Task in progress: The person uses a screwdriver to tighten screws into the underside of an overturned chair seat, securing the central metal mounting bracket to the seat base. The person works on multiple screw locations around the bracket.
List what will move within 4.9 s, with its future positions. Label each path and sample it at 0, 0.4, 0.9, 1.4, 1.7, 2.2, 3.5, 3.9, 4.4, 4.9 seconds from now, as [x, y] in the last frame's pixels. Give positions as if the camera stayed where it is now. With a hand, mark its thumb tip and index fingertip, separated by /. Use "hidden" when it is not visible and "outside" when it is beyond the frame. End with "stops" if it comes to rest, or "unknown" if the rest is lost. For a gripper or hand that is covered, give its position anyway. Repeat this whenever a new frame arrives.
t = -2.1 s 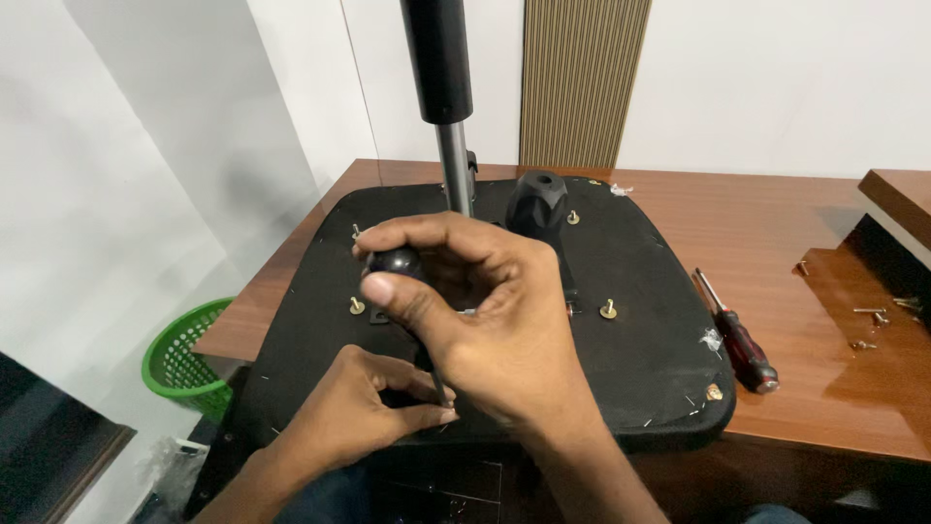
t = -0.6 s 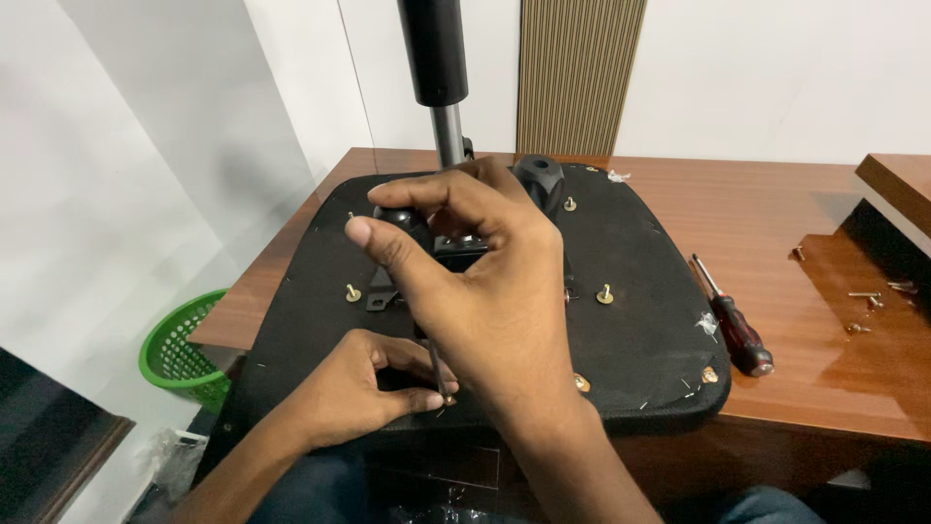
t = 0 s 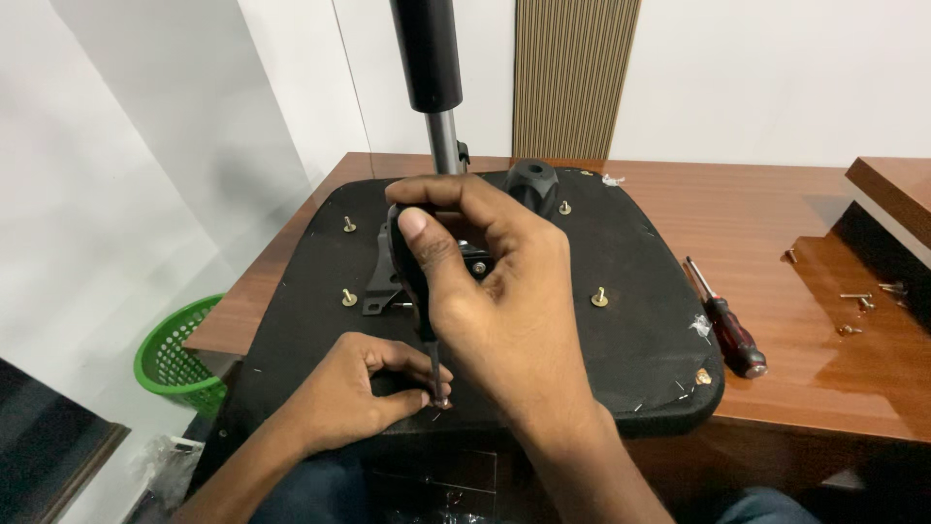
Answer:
left hand: [424, 400]/[448, 379] [433, 400]/[449, 385] [443, 407]/[447, 385] stops
right hand: [404, 220]/[397, 191] [372, 229]/[388, 204] [386, 230]/[368, 199] [393, 233]/[373, 211] [376, 228]/[370, 211] [395, 225]/[379, 207] [394, 222]/[380, 206] [391, 220]/[388, 204] [384, 226]/[383, 203] [409, 225]/[383, 208]

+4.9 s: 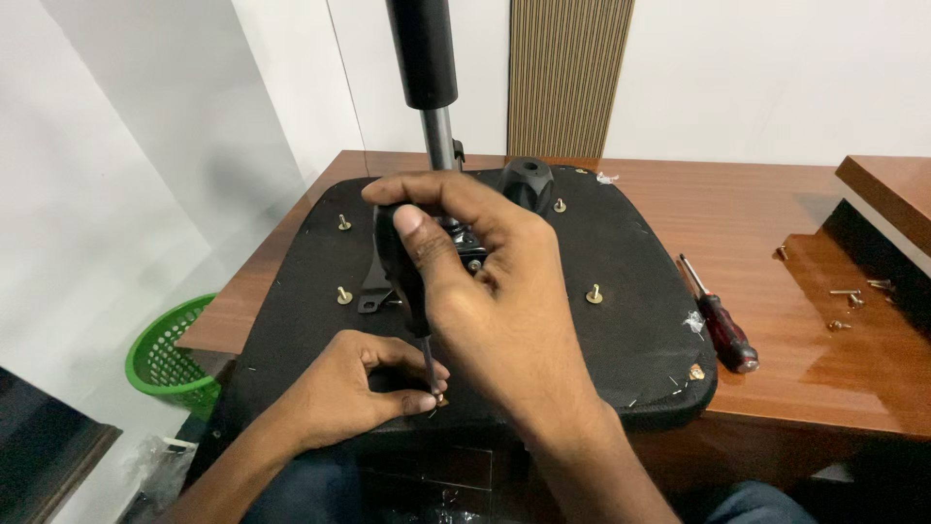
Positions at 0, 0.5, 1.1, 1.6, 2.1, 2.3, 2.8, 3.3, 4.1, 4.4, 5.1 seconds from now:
right hand: [403, 220]/[377, 203] [412, 219]/[385, 203] [364, 227]/[368, 217] [351, 237]/[371, 206] [351, 234]/[365, 207] [398, 214]/[389, 203] [380, 221]/[398, 200] [376, 229]/[398, 198] [399, 221]/[398, 183] [370, 235]/[390, 203] [383, 226]/[409, 205]

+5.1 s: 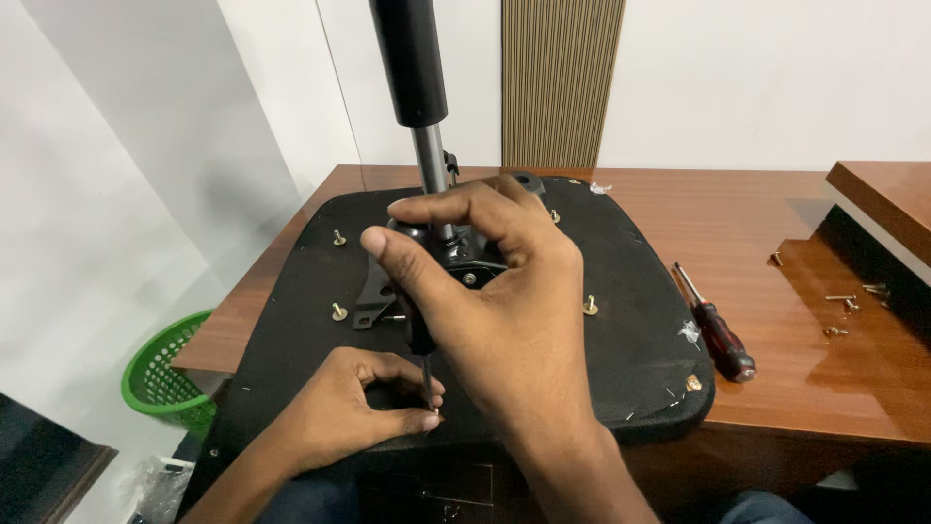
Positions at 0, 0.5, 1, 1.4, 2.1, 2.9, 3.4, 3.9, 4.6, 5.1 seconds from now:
right hand: [374, 243]/[400, 222] [375, 238]/[391, 218] [364, 236]/[383, 214] [347, 251]/[372, 231] [374, 237]/[377, 210] [346, 253]/[371, 223] [386, 241]/[383, 214] [381, 244]/[377, 209] [344, 257]/[377, 234] [381, 233]/[384, 216]

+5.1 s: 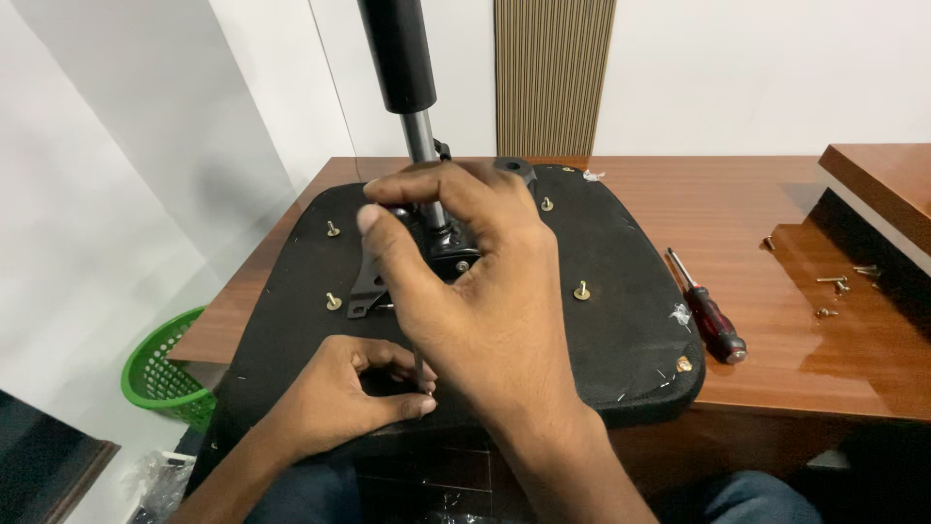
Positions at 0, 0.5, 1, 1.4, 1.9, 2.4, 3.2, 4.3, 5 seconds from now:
right hand: [372, 221]/[374, 203] [372, 213]/[371, 190] [353, 229]/[355, 200] [373, 221]/[362, 188] [394, 216]/[389, 197] [379, 211]/[377, 185] [341, 234]/[364, 212] [349, 224]/[351, 200] [365, 228]/[356, 203]

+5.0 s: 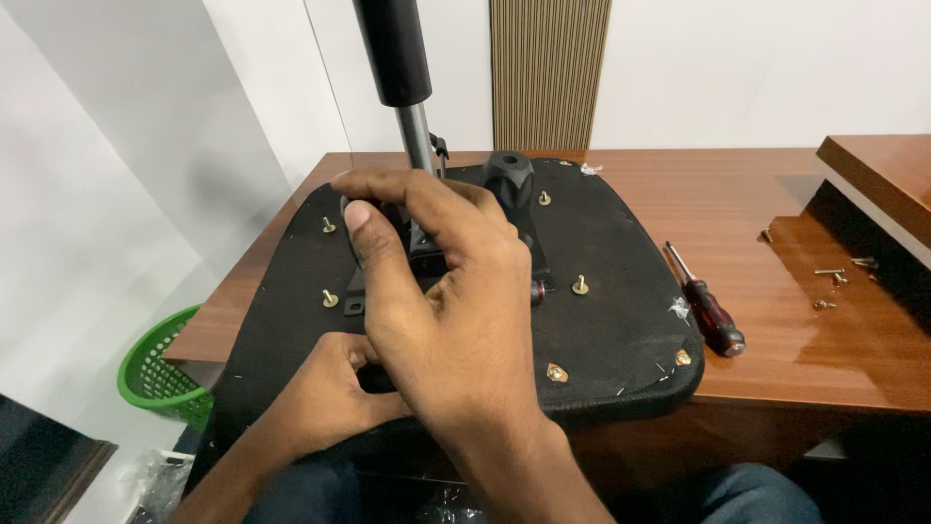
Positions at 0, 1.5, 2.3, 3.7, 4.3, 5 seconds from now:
black-handled screwdriver: [387, 288] [399, 279] [468, 244] [565, 260] stops
left hand: [428, 401]/[421, 386] [428, 404]/[425, 385] [425, 403]/[423, 383] [561, 344]/[563, 348] [556, 356]/[561, 342] [562, 373]/[565, 336]
right hand: [353, 221]/[344, 196] [383, 212]/[374, 182] [451, 187]/[465, 146] [521, 191]/[556, 161] [532, 190]/[539, 157] [566, 182]/[545, 163]

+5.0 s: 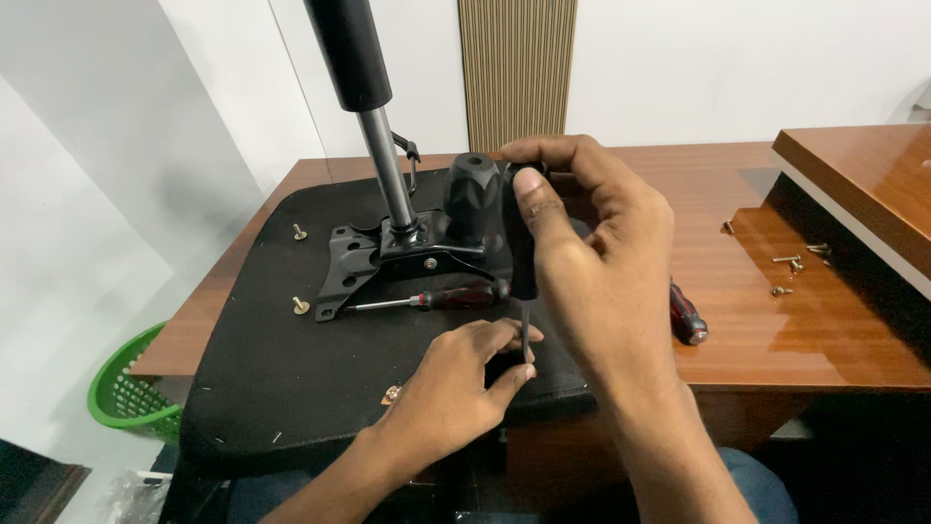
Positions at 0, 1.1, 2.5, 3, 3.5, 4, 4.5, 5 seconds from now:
left hand: [536, 373]/[537, 336] [537, 374]/[531, 350] [541, 373]/[537, 345] [540, 375]/[532, 349] [544, 379]/[534, 355] [543, 377]/[534, 356] [540, 380]/[524, 364] [541, 379]/[533, 358]
right hand: [525, 184]/[506, 166] [510, 180]/[494, 167] [528, 186]/[519, 165] [526, 186]/[523, 157] [536, 184]/[534, 163] [503, 190]/[527, 156] [509, 197]/[498, 184] [520, 191]/[508, 173]

